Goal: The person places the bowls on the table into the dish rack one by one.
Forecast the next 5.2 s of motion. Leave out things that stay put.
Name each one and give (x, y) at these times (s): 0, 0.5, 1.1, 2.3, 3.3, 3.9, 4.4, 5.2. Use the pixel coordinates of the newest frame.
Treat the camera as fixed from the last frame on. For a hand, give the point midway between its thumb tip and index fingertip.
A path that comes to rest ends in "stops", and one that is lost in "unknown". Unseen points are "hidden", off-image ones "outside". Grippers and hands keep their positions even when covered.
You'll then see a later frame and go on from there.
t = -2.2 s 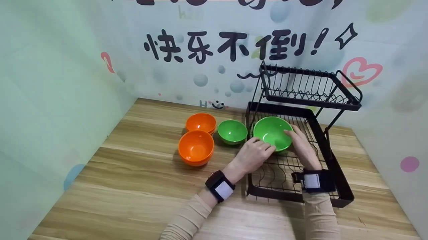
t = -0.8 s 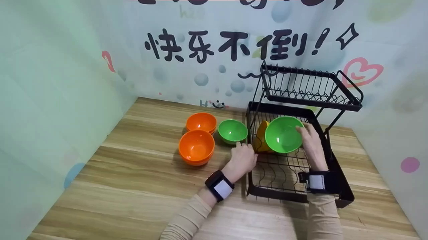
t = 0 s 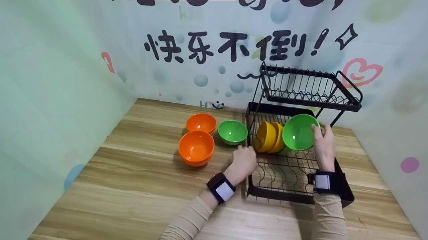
green plastic bowl: (300, 132) (311, 129) (313, 127) (303, 135) (297, 137) (297, 138) (298, 138) (295, 140)
right hand: (315, 117) (325, 114) (325, 117) (308, 124) (303, 124) (303, 125) (303, 125) (307, 121)

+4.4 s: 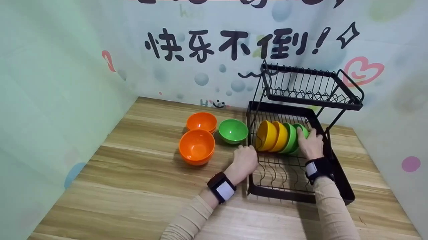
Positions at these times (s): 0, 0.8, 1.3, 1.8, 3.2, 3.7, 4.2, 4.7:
green plastic bowl: (233, 131) (233, 131) (233, 131) (233, 130) (249, 125) (264, 126) (272, 131) (275, 134)
left hand: (251, 151) (251, 150) (244, 136) (238, 139) (251, 135) (262, 138) (268, 143) (270, 145)
right hand: (303, 123) (308, 120) (305, 120) (302, 121) (293, 118) (283, 118) stops

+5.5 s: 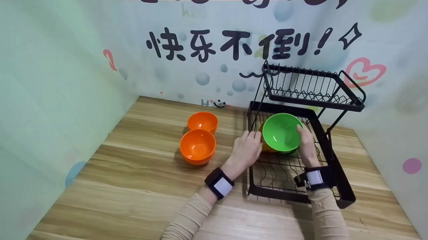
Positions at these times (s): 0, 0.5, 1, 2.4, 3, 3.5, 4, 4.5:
green plastic bowl: (282, 133) (289, 129) (304, 126) (316, 130) (312, 135) (309, 138) stops
left hand: (259, 135) (252, 150) stops
right hand: (295, 118) (302, 116) (322, 116) (323, 119) (318, 123) (314, 126) stops

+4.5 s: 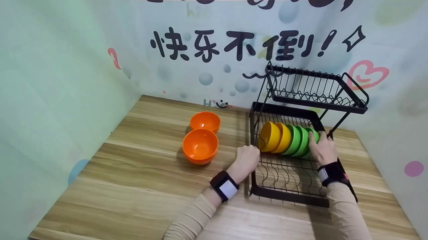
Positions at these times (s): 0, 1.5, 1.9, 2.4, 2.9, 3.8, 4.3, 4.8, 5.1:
left hand: (254, 149) (254, 149) (254, 149) (254, 149) (254, 150) (214, 131) (216, 140) stops
right hand: (314, 127) (318, 126) (318, 124) (309, 120) (297, 128) stops

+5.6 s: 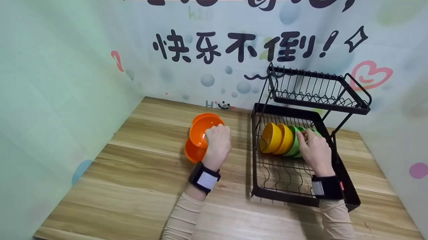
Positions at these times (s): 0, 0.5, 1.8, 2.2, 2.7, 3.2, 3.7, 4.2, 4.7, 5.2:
orange plastic bowl: (207, 132) (233, 123) (277, 140) (282, 150) (279, 161) (279, 163) (274, 169) stops
left hand: (223, 132) (243, 133) (271, 151) (256, 153) (255, 156) unknown
right hand: (298, 129) (291, 125) (285, 124) (288, 130) (281, 140) (279, 145) (277, 149) (278, 149) (276, 145) (277, 141)

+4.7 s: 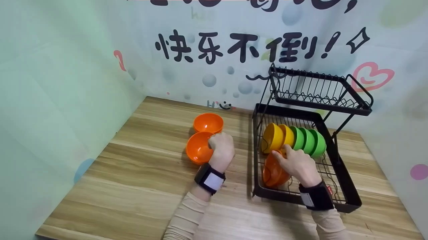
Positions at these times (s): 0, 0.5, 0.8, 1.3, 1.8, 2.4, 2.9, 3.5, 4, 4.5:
orange plastic bowl: (201, 147) (201, 146) (201, 146) (201, 147) (211, 137) (239, 130) (258, 132) (277, 133) (280, 137) (290, 139)
left hand: (225, 140) (220, 143) (220, 143) (221, 140) (229, 137) (250, 138) (265, 144) (276, 149) (280, 151) (273, 153)
right hand: (277, 146) (279, 141) (279, 141) (279, 140) (282, 136) (280, 131) (280, 127) (288, 122) (291, 122) (301, 122)

